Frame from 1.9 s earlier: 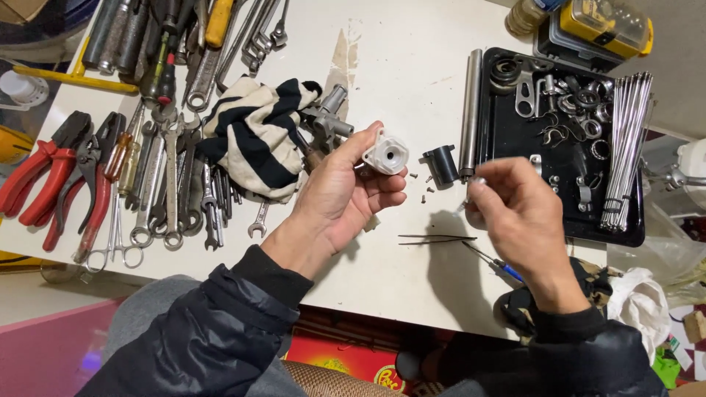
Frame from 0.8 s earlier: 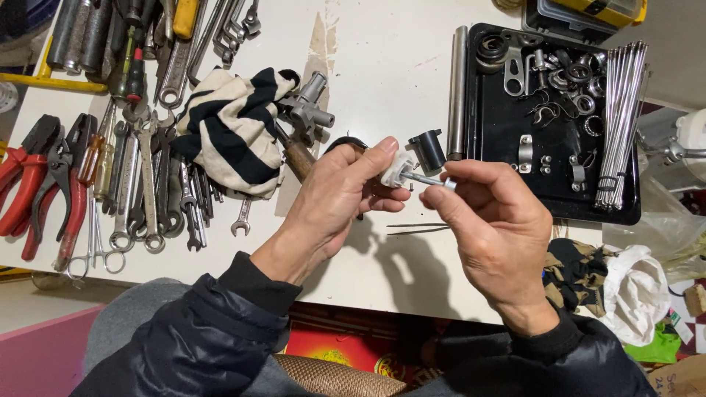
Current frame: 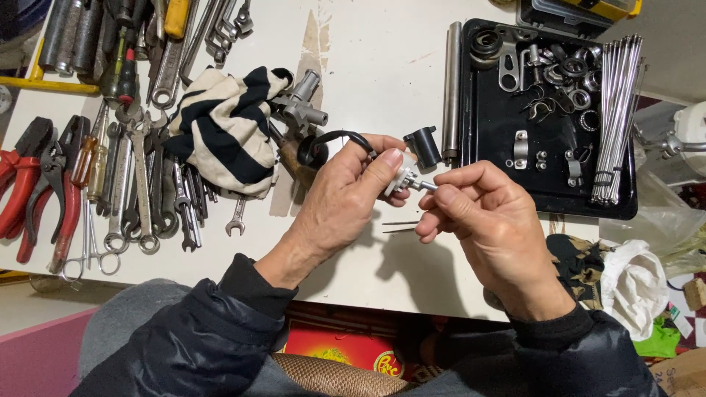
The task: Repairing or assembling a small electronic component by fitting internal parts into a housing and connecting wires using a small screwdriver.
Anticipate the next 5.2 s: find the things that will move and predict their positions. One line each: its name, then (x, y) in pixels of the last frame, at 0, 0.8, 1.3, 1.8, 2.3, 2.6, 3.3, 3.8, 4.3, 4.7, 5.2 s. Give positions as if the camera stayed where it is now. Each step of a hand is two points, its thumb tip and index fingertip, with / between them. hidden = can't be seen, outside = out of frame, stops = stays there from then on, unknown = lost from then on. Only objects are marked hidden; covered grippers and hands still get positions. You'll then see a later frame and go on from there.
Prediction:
white plastic switch housing with black cable and cap: (399, 176) (405, 170) (419, 183) (422, 184) (419, 182) (414, 180) (408, 181) (402, 180) (401, 175) (419, 180) (411, 187)
small metal shaft with flanged end: (427, 186) (430, 192) (436, 217) (437, 219) (431, 210) (427, 205) (419, 193) (410, 193) (410, 190) (431, 211) (433, 215)
left hand: (395, 155)/(406, 152) (399, 160)/(410, 151) (411, 173)/(414, 173) (413, 176)/(415, 171) (411, 175)/(415, 173) (408, 170)/(405, 171) (407, 163)/(403, 173) (402, 156)/(398, 173) (398, 154)/(395, 166) (409, 168)/(410, 163) (411, 171)/(405, 176)
right hand: (441, 193)/(439, 184) (425, 199)/(424, 190) (427, 197)/(416, 206) (428, 199)/(431, 215) (425, 197)/(424, 216) (420, 194)/(416, 213) (421, 197)/(417, 203) (413, 195)/(412, 195) (416, 195)/(404, 212) (431, 201)/(417, 216) (412, 204)/(411, 226)

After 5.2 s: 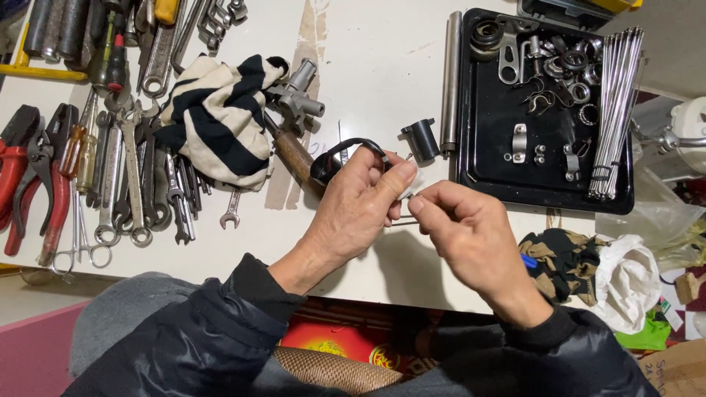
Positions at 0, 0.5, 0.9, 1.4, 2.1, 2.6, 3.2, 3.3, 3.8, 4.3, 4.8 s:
white plastic switch housing with black cable and cap: (409, 180) (410, 175) (422, 183) (423, 179) (407, 171) (415, 175) (414, 174) (413, 175) (417, 176) (420, 177) (412, 171)
small metal shaft with flanged end: (432, 209) (434, 212) (436, 215) (436, 217) hidden hidden (424, 189) (423, 189) (425, 195) (436, 211) (429, 204)
left hand: (410, 163)/(403, 169) (407, 163)/(403, 164) (413, 177)/(419, 168) (413, 172)/(416, 163) (404, 155)/(401, 161) (411, 164)/(409, 158) (410, 165)/(409, 163) (409, 164)/(407, 163) (411, 167)/(410, 161) (413, 169)/(419, 156) (408, 162)/(411, 155)
right hand: (410, 197)/(409, 220) (422, 197)/(410, 209) (437, 200)/(423, 219) (429, 195)/(432, 215) (420, 190)/(413, 201) (432, 186)/(411, 199) (425, 196)/(429, 191) (426, 196)/(424, 195) (429, 195)/(421, 220) (439, 189)/(409, 213) (413, 206)/(428, 195)

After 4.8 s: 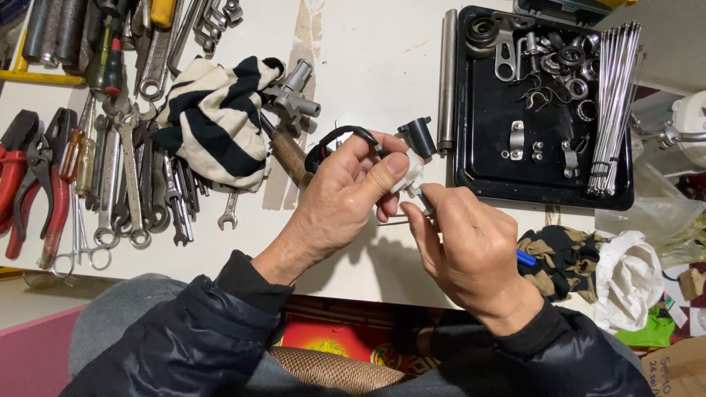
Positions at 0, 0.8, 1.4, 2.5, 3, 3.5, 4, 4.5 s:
white plastic switch housing with black cable and cap: (406, 169) (405, 170) (403, 173) (410, 168) (394, 148) (381, 165) (393, 178) (407, 184)
small metal shaft with flanged end: (424, 202) (421, 197) (410, 188) hidden (423, 177) hidden hidden hidden
left hand: (401, 160)/(405, 153) (402, 160)/(401, 156) (401, 161)/(406, 154) (416, 185)/(420, 144) (395, 152)/(388, 141) (392, 175)/(376, 147) (398, 198)/(400, 159) (410, 211)/(417, 171)
right hand: (407, 204)/(422, 193) (416, 201)/(414, 202) (415, 193)/(412, 211) (422, 190)/(403, 202) (432, 187)/(425, 187) (403, 192)/(413, 196) (425, 164)/(408, 161) (410, 188)/(406, 171)

